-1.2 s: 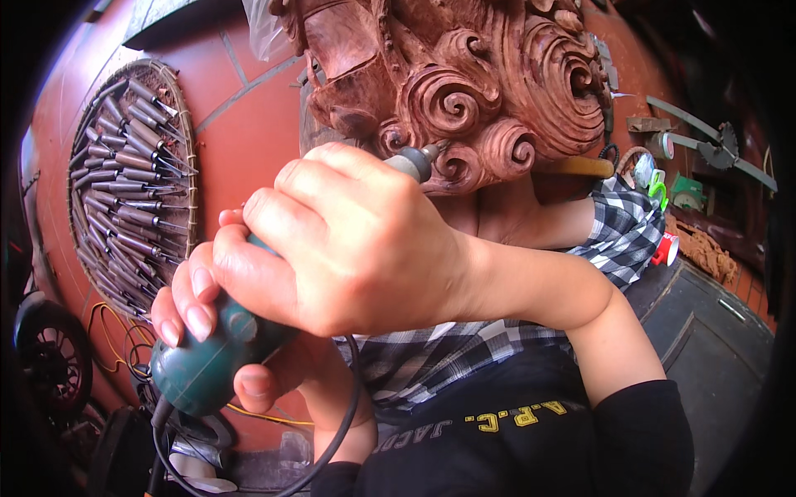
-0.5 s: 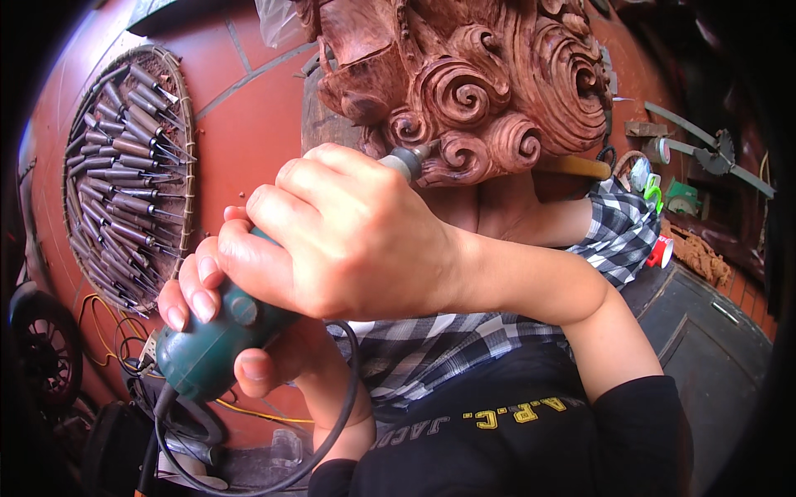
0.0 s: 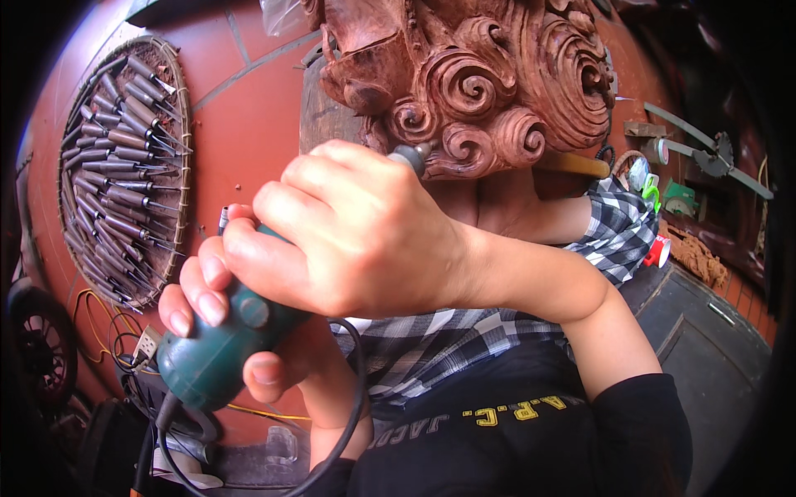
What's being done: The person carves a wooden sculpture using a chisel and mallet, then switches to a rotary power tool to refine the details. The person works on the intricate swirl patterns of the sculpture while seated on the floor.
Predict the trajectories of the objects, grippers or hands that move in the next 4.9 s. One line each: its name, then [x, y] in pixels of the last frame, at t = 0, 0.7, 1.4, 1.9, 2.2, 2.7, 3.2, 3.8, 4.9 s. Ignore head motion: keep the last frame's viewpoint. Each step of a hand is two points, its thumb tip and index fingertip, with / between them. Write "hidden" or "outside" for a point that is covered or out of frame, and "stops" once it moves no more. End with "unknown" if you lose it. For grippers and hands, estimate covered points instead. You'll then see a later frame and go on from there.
green and gray rotary power tool: [284, 267] [352, 305] [364, 296] [364, 292] [360, 298] [352, 292] [341, 294] [330, 274] [308, 319]
left hand: [271, 389]/[184, 329] [386, 383]/[265, 326] [400, 374]/[288, 325] [392, 361]/[289, 327] [387, 366]/[289, 328] [367, 362]/[276, 319] [348, 363]/[264, 310] [317, 356]/[234, 295] [286, 395]/[209, 340]
right hand: [259, 258]/[269, 239] [296, 318]/[304, 303] [328, 303]/[324, 297] [329, 294]/[322, 288] [328, 301]/[318, 296] [327, 285]/[316, 283] [303, 283]/[311, 274] [290, 281]/[294, 268] [263, 356]/[248, 326]

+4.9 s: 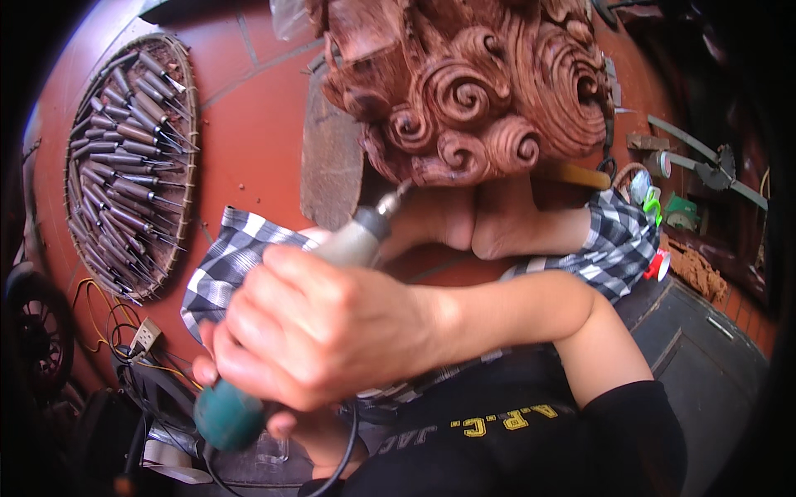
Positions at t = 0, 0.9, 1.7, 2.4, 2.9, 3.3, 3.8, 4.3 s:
green and gray rotary power tool: [302, 317] [337, 325] [366, 346] [428, 333] [591, 311] [722, 328] [694, 270] [698, 216]
left hand: [276, 389]/[205, 333] [355, 429]/[273, 412] [397, 449]/[303, 437] [413, 400]/[386, 418] [564, 374]/[616, 369] [721, 322]/[751, 290] [718, 272]/[734, 234] [739, 259]/[722, 177]
right hand: [256, 350]/[243, 319] [285, 325]/[295, 335] [322, 395]/[324, 378] [372, 358]/[369, 375] [529, 266]/[589, 301] unknown

